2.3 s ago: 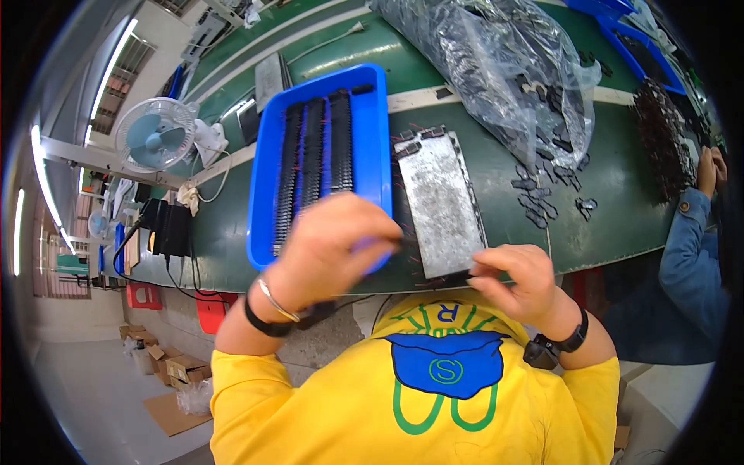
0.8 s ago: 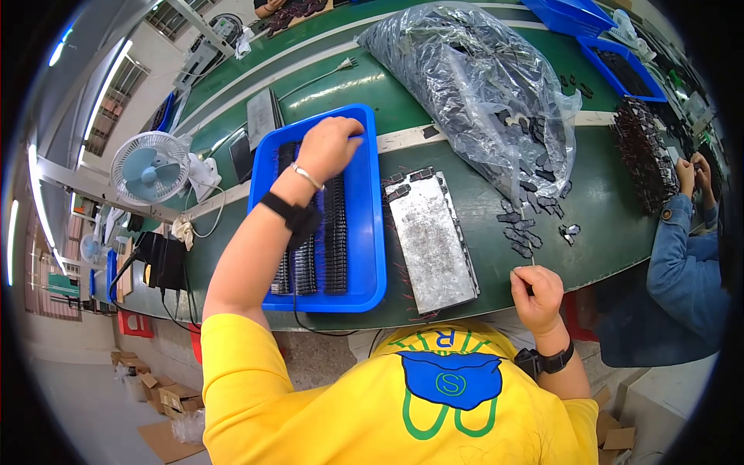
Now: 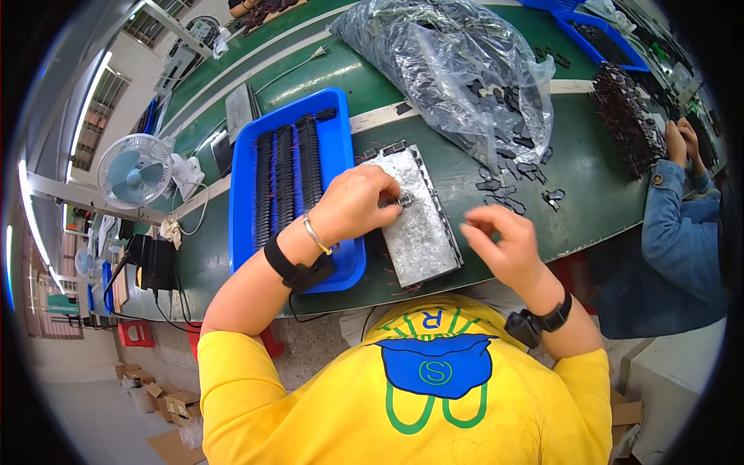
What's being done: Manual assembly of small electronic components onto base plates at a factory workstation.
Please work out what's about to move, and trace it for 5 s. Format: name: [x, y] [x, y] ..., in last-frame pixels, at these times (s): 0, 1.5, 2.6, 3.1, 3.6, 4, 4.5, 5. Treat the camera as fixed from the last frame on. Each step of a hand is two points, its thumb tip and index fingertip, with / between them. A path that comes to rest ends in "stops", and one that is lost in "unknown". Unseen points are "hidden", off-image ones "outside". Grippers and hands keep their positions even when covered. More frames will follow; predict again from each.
small black wired component: [402, 200] [436, 266] [440, 266] [440, 267] [434, 274] [436, 296] [428, 290] [415, 292]
left hand: [394, 208]/[392, 196] [423, 273]/[425, 264] [438, 284]/[444, 256] [433, 266]/[436, 252] [422, 268]/[423, 270] [410, 284]/[410, 290] [402, 279]/[397, 288] [389, 281]/[387, 286]
right hand: [471, 228]/[473, 219] [444, 276]/[443, 258] [455, 282]/[453, 266] [452, 279]/[451, 269] [448, 286]/[447, 275] [458, 294]/[460, 271] [565, 199]/[559, 189] [560, 195]/[558, 187]

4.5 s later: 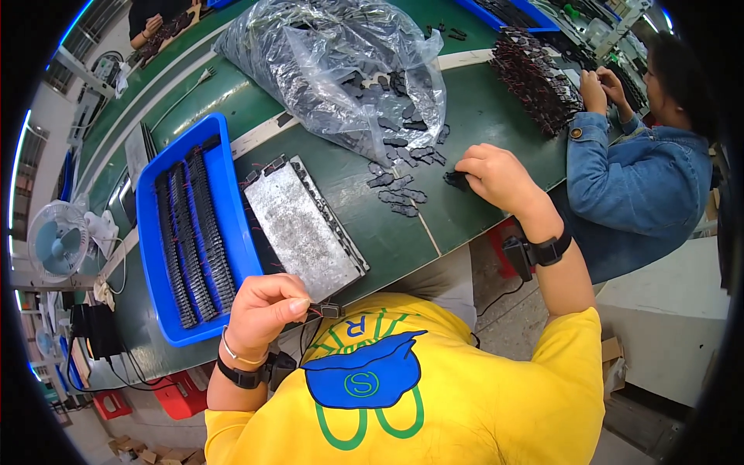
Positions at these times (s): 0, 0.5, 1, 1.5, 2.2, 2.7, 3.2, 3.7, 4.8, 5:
small black wired component: [329, 310] [320, 314] [320, 315] [314, 314] [325, 293] [322, 296] [323, 303] [322, 304] [324, 309] [326, 313]
flat black plastic cover: [457, 177] [462, 167] [457, 168] [472, 157] [346, 283] [339, 288] [340, 292] [338, 296] [337, 304] [339, 307]
left hand: [302, 303]/[302, 312] [291, 308]/[293, 312] [290, 307]/[295, 311] [288, 302]/[293, 311] [327, 284]/[335, 283] [322, 289]/[336, 290] [325, 295]/[338, 295] [339, 314]/[335, 301] [333, 312]/[327, 301] [332, 315]/[327, 303]
right hand: [471, 175]/[462, 167] [465, 172]/[463, 164] [466, 173]/[465, 167] [470, 171]/[470, 157] [362, 290]/[349, 280] [363, 292]/[350, 281] [366, 297]/[352, 291] [364, 295]/[350, 291] [349, 310]/[351, 298] [347, 313]/[347, 301]

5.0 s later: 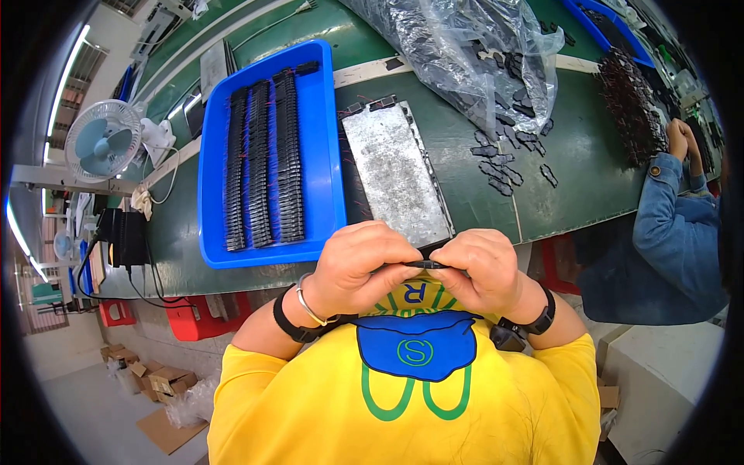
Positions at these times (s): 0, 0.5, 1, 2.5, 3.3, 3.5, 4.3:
small black wired component: [427, 264] [423, 260] [302, 81] [310, 75] stops
small black wired component: [382, 102] [382, 102] [382, 102] [414, 117] [422, 174] [405, 224] [419, 246]
flat black plastic cover: [427, 263] [424, 260] [303, 81] [311, 76] hidden hidden hidden
left hand: [412, 269]/[414, 255] [404, 264]/[408, 251] [297, 86]/[295, 80] [301, 83]/[295, 79] [333, 146]/[342, 126] [385, 241]/[395, 213] [407, 250]/[410, 238]
right hand: [430, 271]/[438, 258] [423, 266]/[425, 253] [456, 228]/[453, 206] [429, 123]/[431, 114] [435, 188]/[430, 167] [419, 231]/[410, 202] [425, 254]/[423, 232]

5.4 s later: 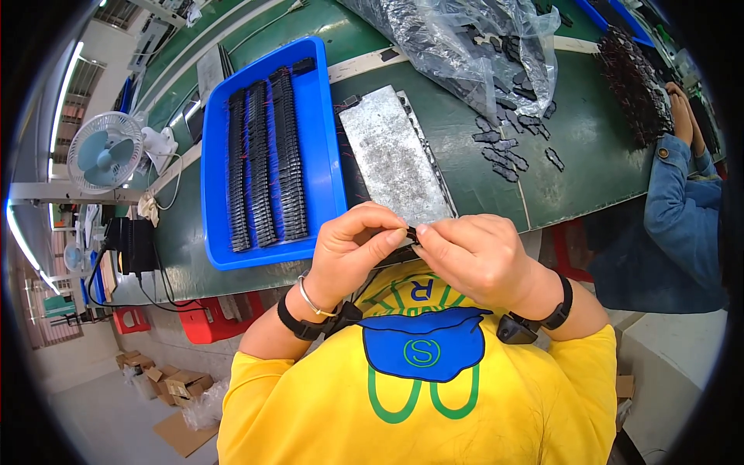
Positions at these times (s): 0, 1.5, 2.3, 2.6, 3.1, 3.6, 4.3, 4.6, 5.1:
small black wired component: [413, 235] [417, 238] [399, 243] [403, 245] [417, 225] [419, 227] [418, 231] [419, 233] [409, 237]
flat black plastic cover: hidden hidden hidden hidden [523, 146] [435, 238] [421, 232] [422, 234] [410, 237]
left hand: [401, 241]/[403, 228] [383, 225]/[388, 228] [366, 231]/[369, 234] [370, 232]/[375, 236] [382, 221]/[390, 223] [397, 221]/[404, 224] [397, 224]/[411, 224] [397, 227]/[413, 228] [404, 249]/[403, 238]
right hand: [434, 248]/[428, 232] [453, 235]/[459, 207] [529, 146]/[520, 134] [529, 157]/[524, 142] [527, 166]/[524, 143] [449, 244]/[439, 225] [434, 237]/[430, 218] [435, 237]/[430, 220] [426, 245]/[422, 225]

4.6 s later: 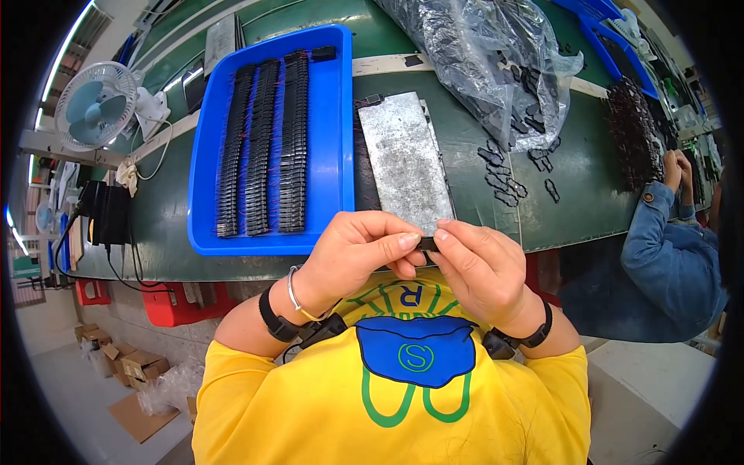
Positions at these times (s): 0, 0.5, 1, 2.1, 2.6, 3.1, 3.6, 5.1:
small black wired component: [428, 244] [420, 247] [425, 257] [437, 249] [421, 255] [323, 67] [323, 62] [329, 58]
small black wired component: [372, 100] [372, 100] [372, 100] [372, 100] [372, 100] [372, 100] [372, 100] [436, 238]
flat black plastic cover: [430, 245] [420, 247] [421, 257] [431, 245] [417, 251] [322, 70] [321, 64] hidden
left hand: [406, 235]/[420, 238] [410, 258]/[411, 247] [406, 265]/[404, 251] [416, 257]/[419, 242] [401, 263]/[403, 252] [313, 80]/[310, 73] [307, 68]/[309, 63] [431, 232]/[436, 217]
right hand: [441, 250]/[444, 233] [434, 256]/[437, 237] [426, 267]/[432, 248] [433, 256]/[439, 241] [430, 259]/[425, 244] [497, 217]/[494, 203] [497, 225]/[498, 213] [461, 257]/[481, 220]

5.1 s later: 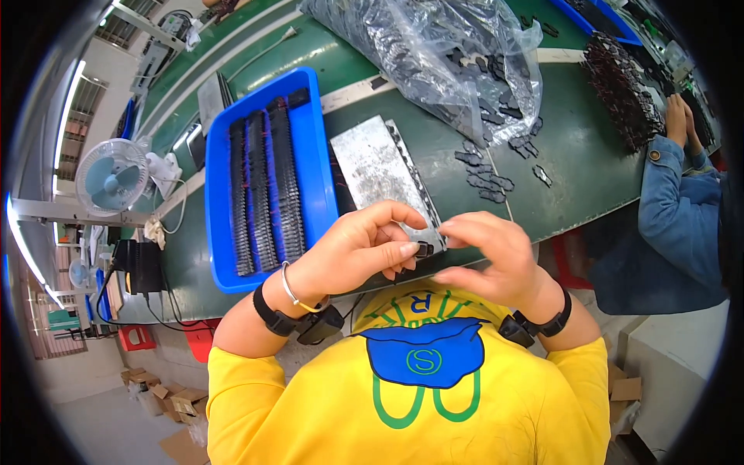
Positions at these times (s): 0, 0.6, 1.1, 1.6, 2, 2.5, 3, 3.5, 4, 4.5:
small black wired component: [423, 249] [425, 267] [426, 268] [418, 260] [420, 257] [421, 263] [416, 273] [403, 275] [403, 279] [410, 269]
flat black plastic cover: [542, 176] [542, 176] [542, 176] [542, 176] [542, 176] [542, 176] [542, 176] [542, 176] [537, 173] [546, 192]
left hand: [411, 245]/[417, 230] [405, 271]/[411, 251] [409, 274]/[411, 261] [412, 277]/[415, 266] [404, 265]/[408, 249] [413, 258]/[414, 255] [403, 262]/[405, 268] [377, 259]/[378, 266] [377, 264]/[377, 271] unknown
right hand: [444, 264]/[451, 227] [430, 280]/[433, 257] [430, 276]/[432, 256] [431, 275]/[428, 259] [436, 269]/[437, 259] [435, 274]/[434, 262] [435, 283]/[430, 269] [515, 206]/[521, 188] [538, 177]/[536, 158] [547, 197]/[553, 184]

